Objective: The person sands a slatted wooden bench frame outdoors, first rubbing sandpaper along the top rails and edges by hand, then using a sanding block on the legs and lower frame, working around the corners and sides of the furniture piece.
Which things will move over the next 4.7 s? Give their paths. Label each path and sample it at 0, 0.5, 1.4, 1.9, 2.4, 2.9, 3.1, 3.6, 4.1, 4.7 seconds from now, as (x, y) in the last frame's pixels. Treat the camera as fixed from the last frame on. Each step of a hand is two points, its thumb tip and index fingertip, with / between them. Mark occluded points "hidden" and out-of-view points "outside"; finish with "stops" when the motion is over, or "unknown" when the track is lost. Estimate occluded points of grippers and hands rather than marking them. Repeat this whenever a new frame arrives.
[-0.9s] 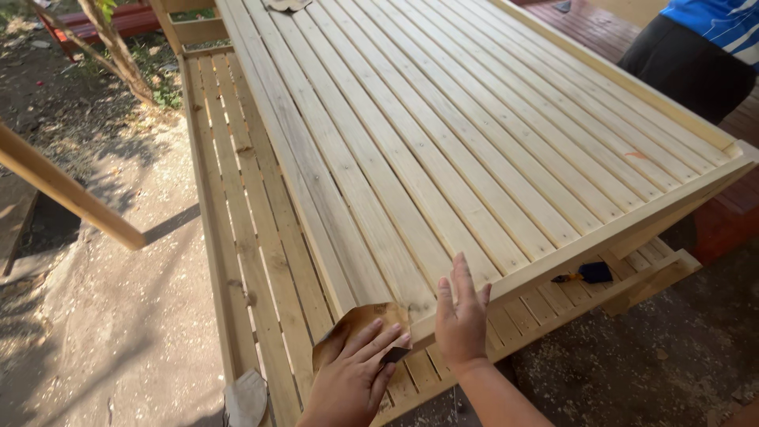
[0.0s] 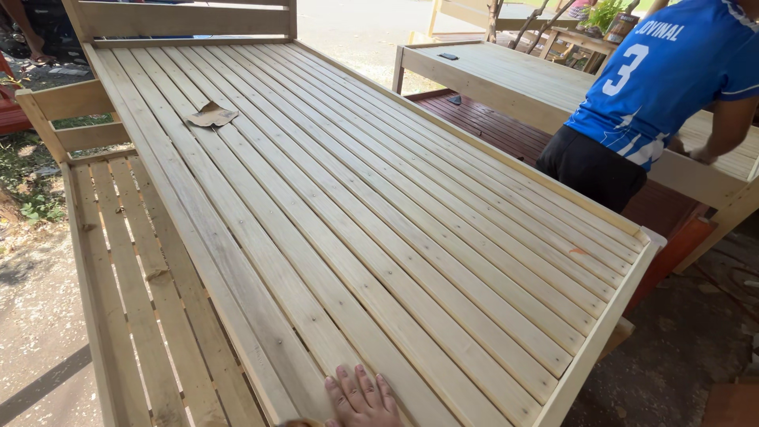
brown and dark gray sandpaper sheet: (299, 423) outside outside outside (260, 337) (275, 425) outside outside outside outside
left hand: (274, 370)/(292, 367) (274, 403)/(301, 396) outside outside (282, 341)/(270, 317) outside/(321, 392) outside outside outside outside
right hand: (325, 413)/(330, 374) (313, 408)/(323, 367) (341, 401)/(340, 357) (343, 403)/(341, 359) (343, 407)/(339, 366) (361, 385)/(354, 356) (393, 385)/(370, 376) (541, 403)/(533, 374) outside/(568, 416) outside

